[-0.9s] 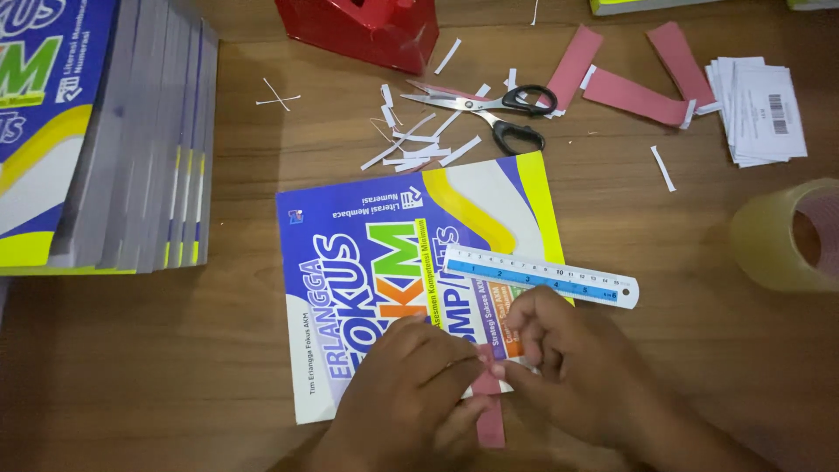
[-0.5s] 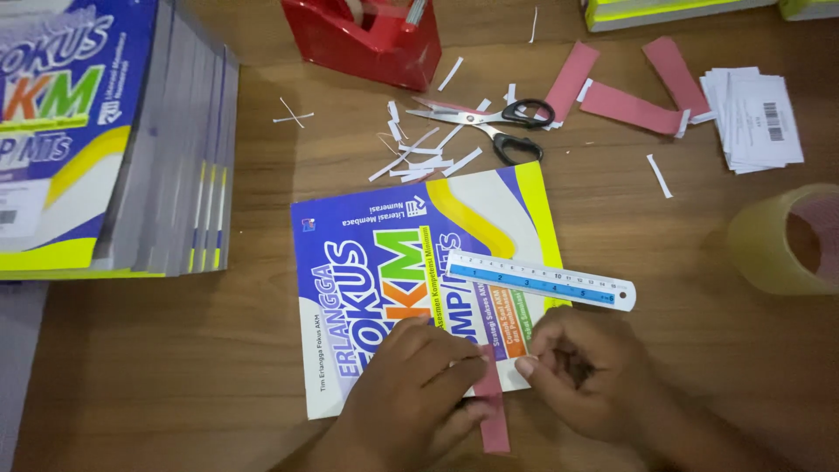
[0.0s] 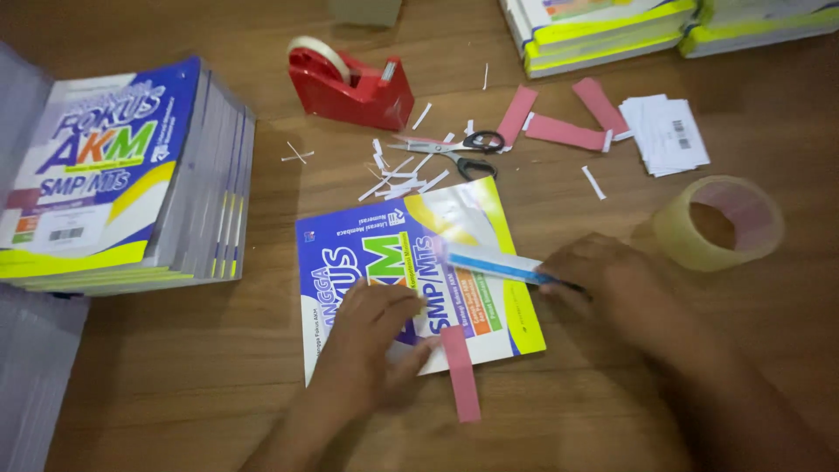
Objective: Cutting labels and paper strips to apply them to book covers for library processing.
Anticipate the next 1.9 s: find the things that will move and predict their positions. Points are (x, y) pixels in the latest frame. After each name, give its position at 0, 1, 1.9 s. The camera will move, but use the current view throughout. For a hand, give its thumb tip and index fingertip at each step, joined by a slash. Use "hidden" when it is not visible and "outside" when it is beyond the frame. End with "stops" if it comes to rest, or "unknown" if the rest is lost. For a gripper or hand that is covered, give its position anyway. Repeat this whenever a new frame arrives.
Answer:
blue and white ruler: (509, 267) (581, 240) (581, 240)
roll of clear packing tape: (718, 223) (688, 221) (572, 287)
left hand: (429, 348)/(423, 306) (464, 252)/(474, 229) (589, 335)/(587, 298)
right hand: (553, 294)/(541, 273) (766, 216)/(804, 227) (583, 357)/(580, 336)

